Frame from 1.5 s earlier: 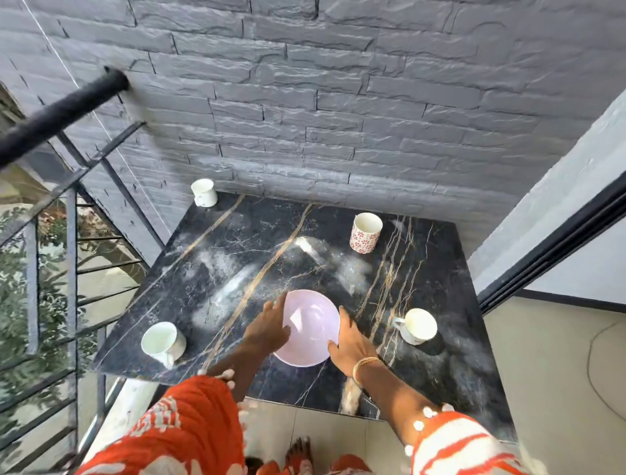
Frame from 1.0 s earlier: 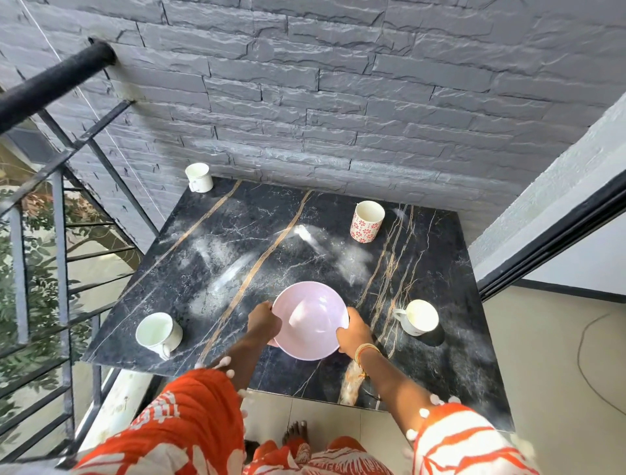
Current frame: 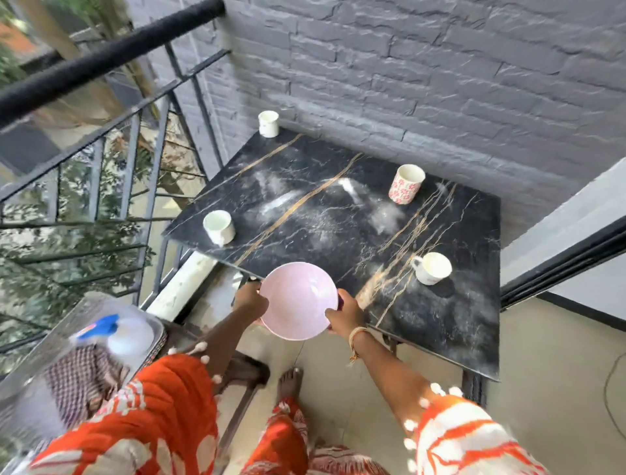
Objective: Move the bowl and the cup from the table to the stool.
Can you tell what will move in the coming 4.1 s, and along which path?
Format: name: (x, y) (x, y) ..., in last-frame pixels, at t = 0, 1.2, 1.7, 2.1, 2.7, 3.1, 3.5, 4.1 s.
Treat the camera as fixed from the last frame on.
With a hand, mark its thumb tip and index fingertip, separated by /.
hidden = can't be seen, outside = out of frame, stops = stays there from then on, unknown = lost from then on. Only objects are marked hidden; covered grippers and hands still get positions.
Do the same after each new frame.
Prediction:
pink bowl: (298, 301) (184, 381) (171, 376) stops
small white cup: (433, 268) (433, 268) (433, 268) (433, 268) (433, 268) (432, 267) (435, 232) (430, 214)
left hand: (255, 304)/(260, 295) (149, 402)/(153, 391) (169, 408)/(157, 385) (269, 366)/(261, 336) (374, 305)/(368, 279) (374, 260)/(371, 247) (388, 210)/(382, 197) (422, 190)/(400, 175)
right hand: (325, 316)/(324, 296) (210, 374)/(208, 357) (214, 380)/(225, 356) (294, 362)/(299, 342) (419, 302)/(436, 293) (413, 272)/(449, 266) (416, 229)/(445, 228) (416, 211)/(442, 204)

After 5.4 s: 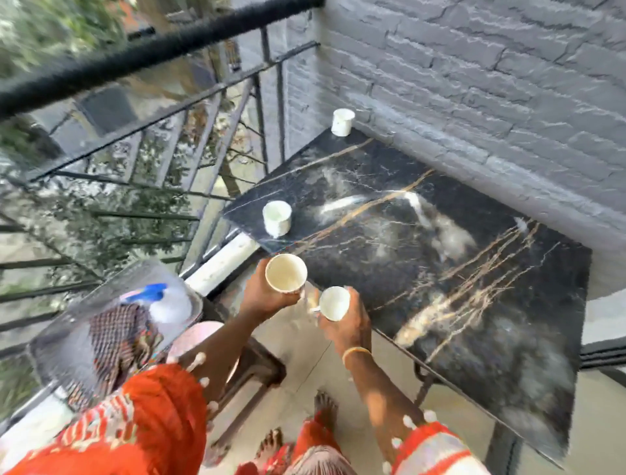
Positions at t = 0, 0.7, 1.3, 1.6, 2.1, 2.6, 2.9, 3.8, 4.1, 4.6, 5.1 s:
pink bowl: (199, 345) (199, 345) (199, 345) (199, 345) (206, 360) (213, 359) stops
small white cup: (335, 304) (209, 355) (206, 357) (203, 356) (210, 355) stops
red floral mug: (286, 275) (125, 387) (134, 398) (129, 399) (135, 389) (143, 386) stops
tall white mug: (277, 217) (277, 217) (277, 217) (277, 217) (277, 217) (277, 217) (277, 217) (276, 215) (290, 208) (322, 157) (324, 143)
left hand: (302, 295)/(278, 265) (158, 394)/(120, 379) (165, 398)/(131, 393) (159, 392)/(124, 399) (163, 385)/(128, 397) (177, 385)/(143, 398) (200, 399)/(196, 401) (297, 222)/(266, 211) (306, 207)/(281, 201) (338, 159)/(318, 150) (337, 141)/(322, 136)
right hand: (313, 317)/(340, 292) (198, 382)/(206, 344) (197, 375)/(203, 338) (196, 372)/(206, 340) (231, 365)/(233, 357) (236, 367)/(244, 364) (232, 362)/(251, 351) (332, 239)/(326, 227) (359, 227)/(354, 218) (366, 164)/(365, 157) (342, 131)/(357, 117)

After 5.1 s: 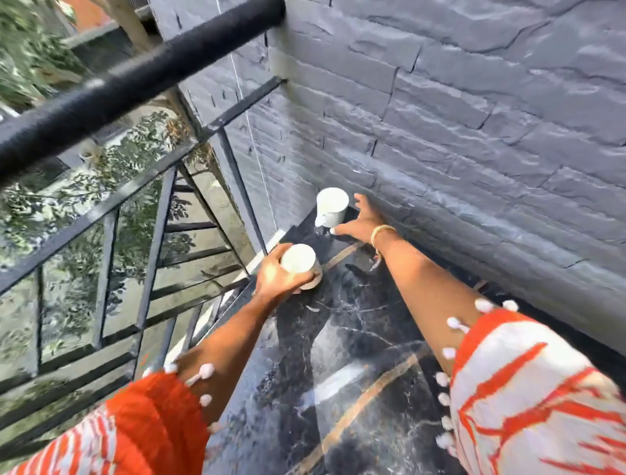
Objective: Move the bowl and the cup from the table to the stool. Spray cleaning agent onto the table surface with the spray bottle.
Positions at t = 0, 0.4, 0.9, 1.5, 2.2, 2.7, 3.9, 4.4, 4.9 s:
tall white mug: (301, 263) (308, 272) (304, 288) (260, 379) outside outside outside outside outside
white mug with handle: (332, 207) (328, 210) (322, 232) (339, 367) outside outside outside outside outside
left hand: (320, 275)/(299, 252) (320, 289)/(305, 258) (319, 309)/(303, 275) (278, 401)/(256, 374) outside outside outside outside outside
right hand: (331, 233)/(355, 198) (326, 224)/(336, 197) (317, 251)/(329, 219) (321, 407)/(344, 358) outside outside outside outside outside

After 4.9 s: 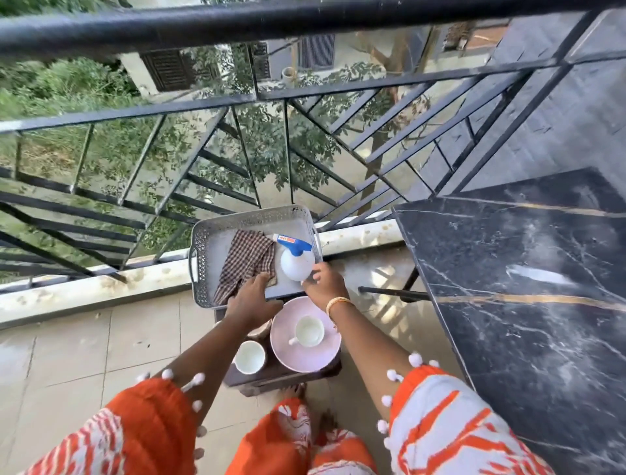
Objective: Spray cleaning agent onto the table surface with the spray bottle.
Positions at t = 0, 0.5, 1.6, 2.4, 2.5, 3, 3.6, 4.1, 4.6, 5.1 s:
white spray bottle with blue nozzle: (296, 261) (293, 257) (460, 329) (564, 349) (560, 330) (540, 302) (581, 321) (609, 314) (601, 309) outside
left hand: (284, 304)/(267, 277) (275, 295)/(263, 271) (405, 290)/(406, 263) (456, 289)/(449, 266) (455, 282)/(445, 257) (443, 274)/(433, 250) (457, 281)/(446, 260) (482, 274)/(475, 256) (502, 288)/(486, 247) (506, 294)/(493, 241)
right hand: (301, 283)/(310, 272) (285, 258)/(300, 249) (461, 285)/(458, 282) (580, 268)/(559, 288) (571, 256)/(554, 278) (538, 231)/(522, 252) (600, 252)/(576, 269) outside/(619, 272) (613, 242)/(595, 263) outside

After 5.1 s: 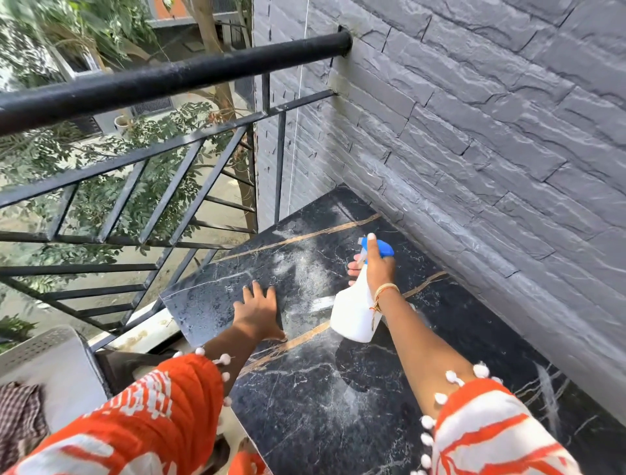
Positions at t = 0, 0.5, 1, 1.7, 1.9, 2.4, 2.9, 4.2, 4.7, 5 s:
white spray bottle with blue nozzle: (357, 302) (385, 292) (397, 333) (395, 398) (389, 407) (379, 447) (365, 457) (430, 414) (436, 393) (440, 387)
left hand: (288, 341)/(270, 289) (293, 339)/(277, 282) (291, 339)/(272, 288) (282, 401)/(253, 348) (281, 423)/(251, 370) (274, 455)/(249, 395) (279, 468)/(249, 401) (344, 368)/(324, 331) (357, 369)/(347, 321) (358, 378)/(360, 319)
right hand: (371, 234)/(356, 250) (401, 233)/(395, 249) (391, 266)/(383, 278) (382, 314)/(370, 332) (379, 327)/(372, 344) (345, 359)/(345, 385) (326, 377)/(323, 403) (443, 339)/(429, 351) (444, 319)/(434, 335) (461, 319)/(448, 332)

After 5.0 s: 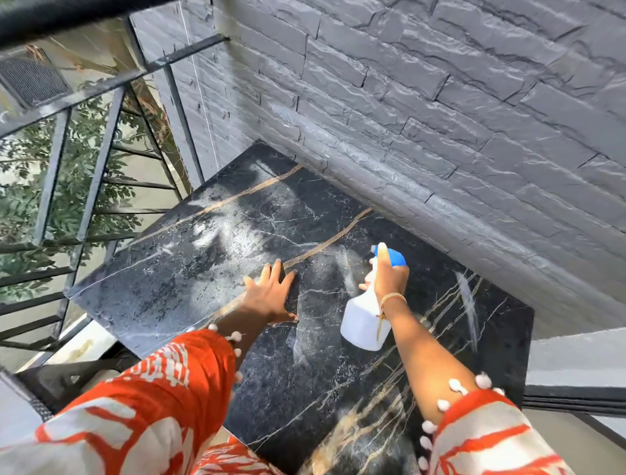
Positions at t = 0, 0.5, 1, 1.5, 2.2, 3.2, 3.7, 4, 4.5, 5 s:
white spray bottle with blue nozzle: (368, 310) (368, 279) (372, 294) (426, 344) (421, 439) outside (468, 440) (426, 417) (483, 413) (542, 393)
left hand: (298, 322)/(292, 269) (299, 321)/(296, 270) (299, 319)/(297, 270) (307, 367)/(282, 329) (300, 464)/(266, 409) outside/(308, 446) outside/(360, 434) outside/(363, 439) outside/(371, 431) (488, 453)/(452, 376)
right hand: (378, 245)/(368, 260) (364, 215)/(352, 227) (372, 233)/(359, 239) (425, 276)/(411, 286) (378, 368)/(374, 380) (436, 408)/(426, 419) (436, 369)/(437, 389) (392, 364)/(383, 370) (455, 351)/(451, 366) (521, 331)/(518, 341)

